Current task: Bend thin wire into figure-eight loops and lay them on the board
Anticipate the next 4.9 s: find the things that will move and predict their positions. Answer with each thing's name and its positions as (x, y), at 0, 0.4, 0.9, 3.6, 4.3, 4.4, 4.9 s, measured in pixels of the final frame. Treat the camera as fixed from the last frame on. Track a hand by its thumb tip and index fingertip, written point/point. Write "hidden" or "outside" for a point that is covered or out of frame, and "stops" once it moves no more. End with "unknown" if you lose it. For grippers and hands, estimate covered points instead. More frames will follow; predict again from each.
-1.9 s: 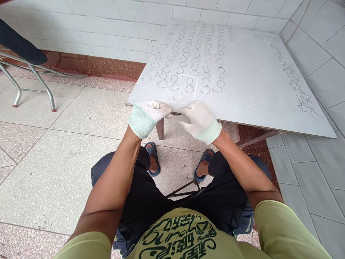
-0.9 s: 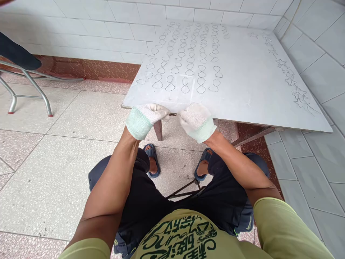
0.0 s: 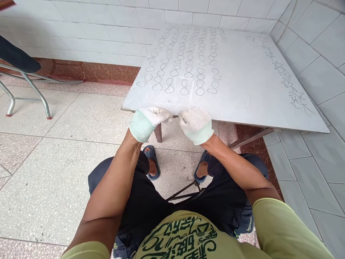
left hand: (171, 115)/(169, 121) (173, 113)/(174, 115) (176, 114)/(174, 119) unknown
right hand: (180, 114)/(181, 120) (182, 111)/(178, 117) (180, 110)/(175, 113) (179, 113)/(175, 117) (178, 116)/(173, 121) (178, 114)/(178, 124) (175, 111)/(179, 125)

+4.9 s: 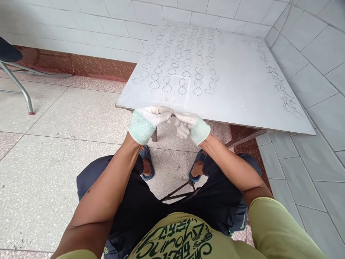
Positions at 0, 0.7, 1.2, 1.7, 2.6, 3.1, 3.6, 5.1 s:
thin dark wire piece: (173, 115) (173, 115) (171, 116) (173, 118) (174, 125) (170, 116) (170, 117) (173, 116)
left hand: (172, 114)/(173, 114) (172, 114)/(172, 118) (171, 114)/(171, 117) (171, 117)/(168, 121) (174, 123)/(172, 125) (167, 113)/(163, 118) (169, 109)/(165, 117) (170, 113)/(166, 118)
right hand: (173, 110)/(176, 125) (170, 112)/(174, 126) (170, 116)/(172, 126) (170, 117)/(176, 128) (171, 127)/(180, 131) (167, 112)/(170, 127) (171, 116)/(172, 125) (174, 119)/(177, 127)

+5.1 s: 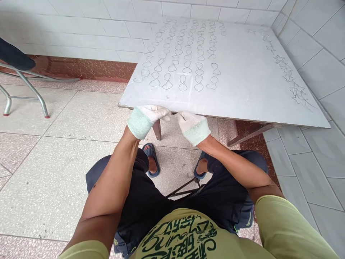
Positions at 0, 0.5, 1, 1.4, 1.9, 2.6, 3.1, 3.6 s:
thin dark wire piece: (174, 113) (169, 112) (172, 113) (173, 113) (173, 114) (168, 109) (170, 113) (171, 113)
left hand: (170, 110)/(167, 115) (163, 105)/(162, 110) (170, 111)/(168, 115) (169, 111)/(169, 116) (171, 113)/(170, 119) (164, 103)/(166, 109) (167, 108)/(167, 112) (169, 111)/(168, 118)
right hand: (175, 116)/(178, 124) (172, 111)/(171, 112) (173, 114)/(177, 124) (173, 114)/(173, 122) (174, 113)/(172, 117) (168, 108)/(169, 117) (172, 105)/(174, 119) (171, 110)/(172, 122)

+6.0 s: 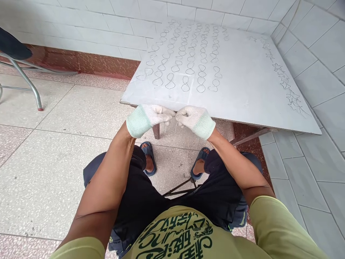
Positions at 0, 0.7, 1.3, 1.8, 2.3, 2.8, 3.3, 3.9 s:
right hand: (176, 117)/(176, 121) (179, 110)/(180, 115) (176, 109)/(180, 117) (174, 112)/(179, 116) (168, 110)/(172, 118) (171, 117)/(175, 120) (168, 115)/(169, 119) (172, 113)/(167, 120)

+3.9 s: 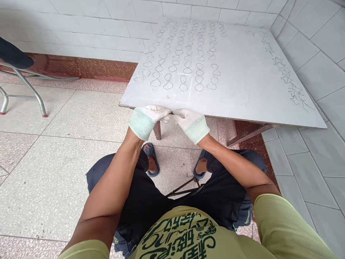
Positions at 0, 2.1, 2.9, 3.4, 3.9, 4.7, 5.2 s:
left hand: (172, 111)/(167, 117) (169, 117)/(164, 120) (171, 119)/(167, 122) unknown
right hand: (171, 113)/(167, 120) (175, 119)/(178, 129) (178, 117)/(180, 125) (178, 118)/(180, 127) (180, 116)/(178, 124) (172, 116)/(179, 125) (176, 113)/(175, 121)

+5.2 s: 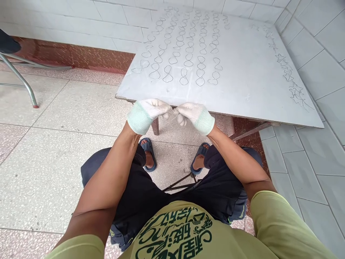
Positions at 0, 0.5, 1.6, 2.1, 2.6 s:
thin dark wire piece: (174, 108) (173, 108) (173, 107) (175, 107) (184, 106)
left hand: (173, 108)/(169, 112) (168, 95)/(168, 107) (170, 100)/(169, 106) (173, 96)/(172, 108) unknown
right hand: (175, 108)/(175, 115) (174, 109)/(177, 116) (173, 106)/(176, 114) (175, 108)/(178, 115) (187, 96)/(185, 103)

